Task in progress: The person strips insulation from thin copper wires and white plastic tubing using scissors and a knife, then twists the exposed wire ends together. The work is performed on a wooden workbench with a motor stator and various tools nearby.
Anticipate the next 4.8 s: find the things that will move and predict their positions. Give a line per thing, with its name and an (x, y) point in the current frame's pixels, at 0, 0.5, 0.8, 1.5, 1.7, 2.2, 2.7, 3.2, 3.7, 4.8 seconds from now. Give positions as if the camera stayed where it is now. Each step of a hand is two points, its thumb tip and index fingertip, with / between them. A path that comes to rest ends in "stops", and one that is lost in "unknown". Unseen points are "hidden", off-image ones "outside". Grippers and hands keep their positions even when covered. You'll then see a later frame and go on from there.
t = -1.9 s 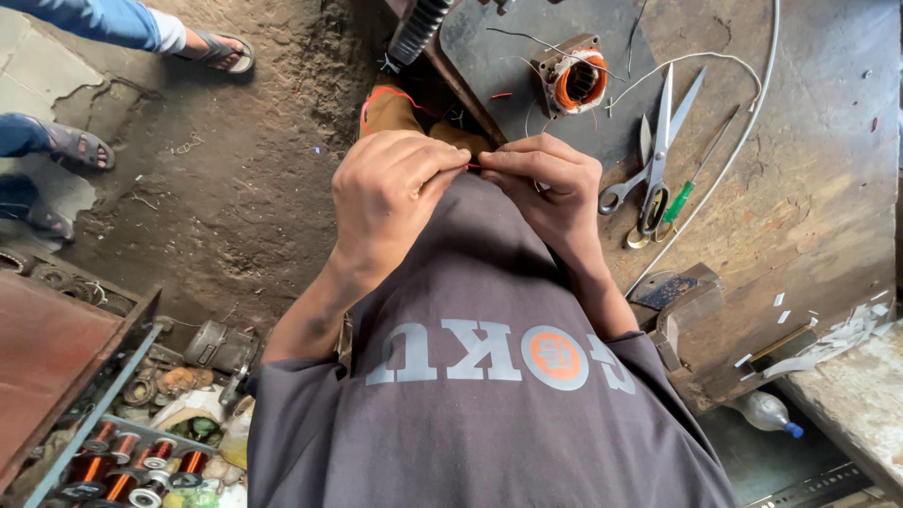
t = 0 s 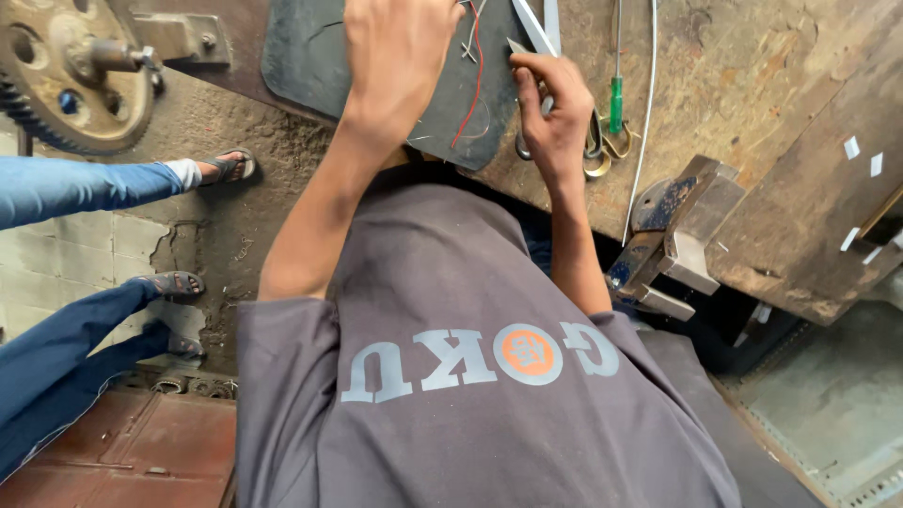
silver scissors with dark handles: (553, 71) (553, 71) (553, 71) (515, 113) (497, 158) (361, 179) (341, 155) (334, 161) (375, 78) (432, 76)
red insulated wire: (477, 42) outside stops
black insulated wire: hidden (245, 164) (181, 147) (189, 152) (176, 169) (173, 192) (186, 177) (188, 157) (214, 149) (183, 240)
left hand: (453, 6)/(442, 3) (253, 186)/(241, 161) (206, 166)/(217, 144) (210, 154)/(193, 147) (202, 164)/(188, 157) (226, 183)/(198, 176) (240, 179)/(208, 173) (236, 162)/(217, 155) (239, 154)/(234, 148) (2, 286)/(5, 271)
right hand: (519, 65)/(516, 49) (286, 152)/(276, 164) (343, 174)/(325, 123) (511, 177)/(528, 125) (495, 205)/(498, 164) (369, 208)/(351, 157) (365, 169)/(331, 129) (377, 195)/(335, 149) (395, 176)/(369, 88) (308, 229)/(276, 227)

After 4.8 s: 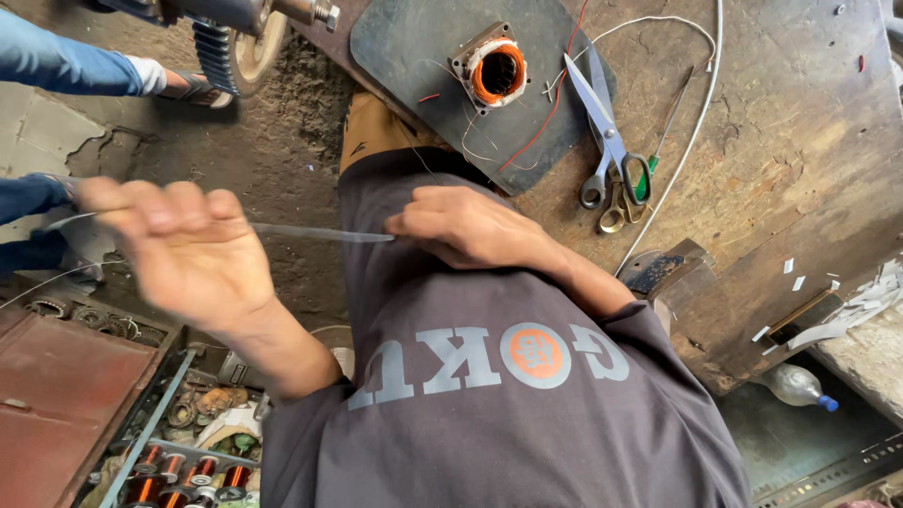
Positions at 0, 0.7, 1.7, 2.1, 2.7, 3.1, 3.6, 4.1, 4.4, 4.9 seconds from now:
silver scissors with dark handles: (612, 144) (612, 144) (610, 150) (637, 162) (502, 177) (497, 193) (520, 182) (634, 132) (628, 145) (628, 145)
black insulated wire: (317, 233) (396, 286) (457, 142) (451, 153) (445, 154) (443, 144) (445, 144) (447, 164) (452, 205) (437, 232)
left hand: (94, 234)/(102, 218) (361, 150)/(387, 157) (436, 146)/(435, 133) (433, 157)/(431, 145) (433, 164)/(426, 146) (438, 152)/(426, 132) (438, 148)/(429, 135) (438, 167)/(433, 160) (446, 213)/(443, 211) (427, 237)/(423, 232)
right hand: (425, 246)/(399, 237) (419, 281)/(402, 284) (596, 199)/(633, 166) (606, 203)/(619, 184) (480, 189)/(497, 172) (484, 222)/(487, 206) (499, 236)/(493, 178) (599, 181)/(627, 161) (458, 225)/(465, 211) (451, 252)/(456, 226)

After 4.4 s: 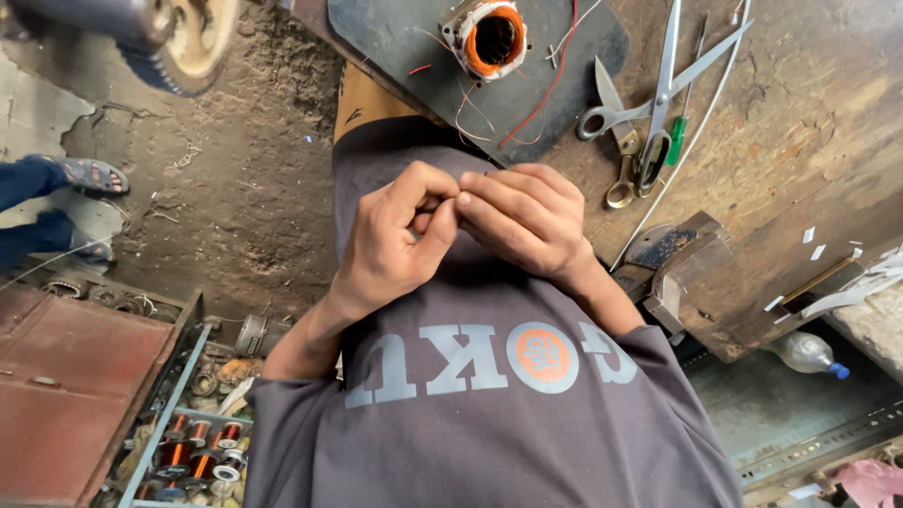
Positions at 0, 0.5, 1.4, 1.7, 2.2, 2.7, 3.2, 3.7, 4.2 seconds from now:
black insulated wire: (459, 192) (442, 219) (441, 179) (425, 173) (434, 159) (496, 146) (574, 194) (599, 243) (622, 192)
left hand: (452, 201)/(448, 199) (431, 224)/(427, 219) (425, 190)/(434, 169) (417, 160)/(409, 170) (427, 162)/(414, 162) (487, 153)/(497, 139) (556, 195)/(568, 179) (575, 242)/(592, 223) (606, 198)/(635, 180)
right hand: (465, 213)/(472, 201) (458, 238)/(464, 212) (448, 194)/(449, 178) (452, 186)/(456, 168) (459, 162)/(439, 160) (500, 157)/(503, 138) (582, 213)/(592, 194) (632, 260)/(639, 239) (604, 207)/(639, 190)

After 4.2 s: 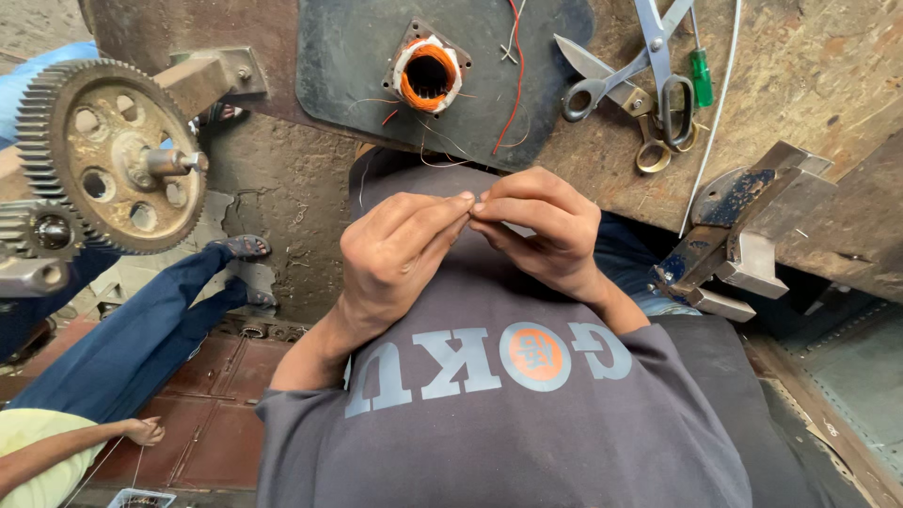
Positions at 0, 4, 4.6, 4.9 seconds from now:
long white plastic tubing: (725, 92) (640, 225) (656, 149) (679, 141)
left hand: (461, 219)/(462, 199) (411, 255)/(429, 216) (422, 167)/(403, 134) (426, 169)/(415, 150)
right hand: (473, 224)/(484, 204) (713, 40)/(752, 2) (458, 149)/(460, 141) (451, 158)/(449, 150)

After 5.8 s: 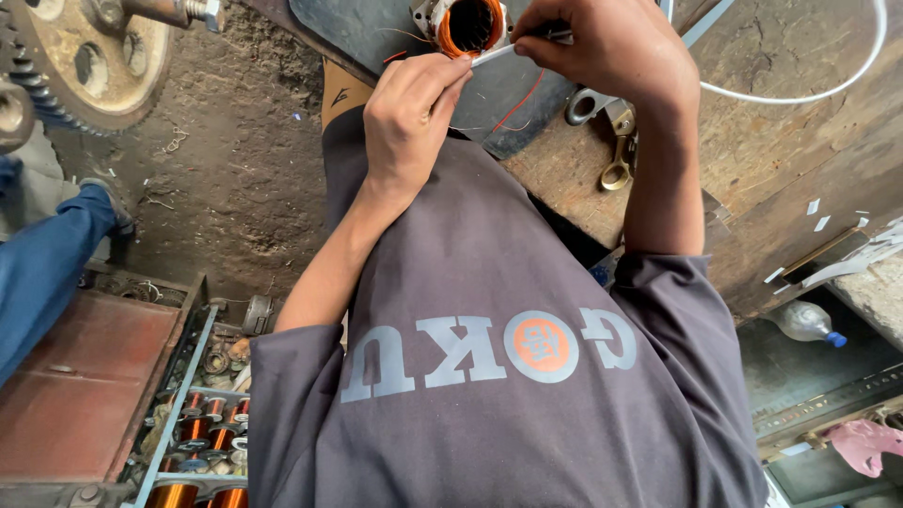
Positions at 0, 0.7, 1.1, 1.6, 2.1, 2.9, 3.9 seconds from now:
silver scissors with dark handles: (593, 102) (593, 102) (593, 102) (593, 102) (593, 102) (671, 5) (647, 17)
long white plastic tubing: (832, 92) (791, 100) (837, 161) (856, 162) (883, 154) outside (846, 52)
left hand: (465, 77)/(463, 60) (530, 118)/(531, 61) (640, 98)/(646, 75) (666, 88)/(673, 67) (670, 66)/(663, 52) outside outside
right hand: (526, 46)/(529, 29) (572, 91)/(578, 71) (654, 98)/(661, 85) (682, 95)/(685, 79) (708, 74)/(728, 51) (602, 60)/(702, 30) (589, 103)/(601, 39)

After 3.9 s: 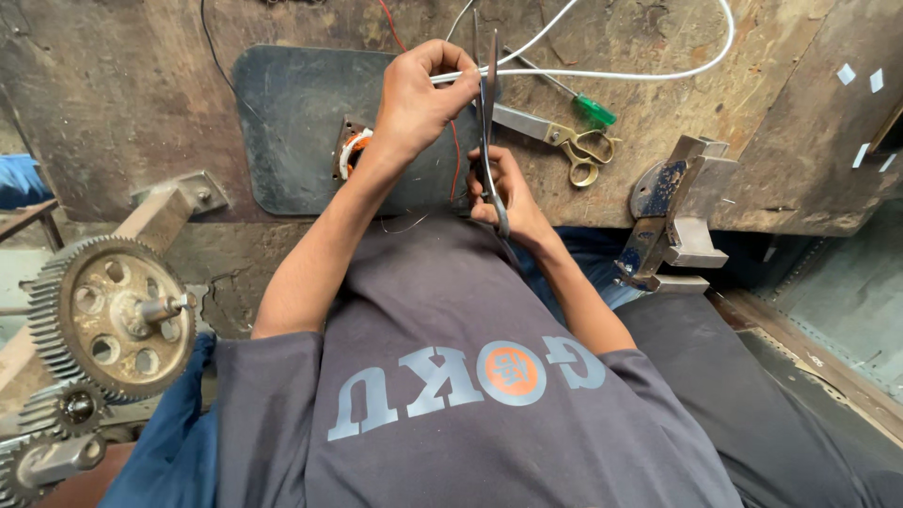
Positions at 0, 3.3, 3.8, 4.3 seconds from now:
long white plastic tubing: (663, 76) (701, 153) (562, 91) (500, 128)
short white tubing piece: hidden hidden (542, 84) (515, 85)
right hand: (472, 219)/(472, 157) (650, 182)/(655, 184) (613, 56)/(604, 58) (553, 72)/(548, 69)

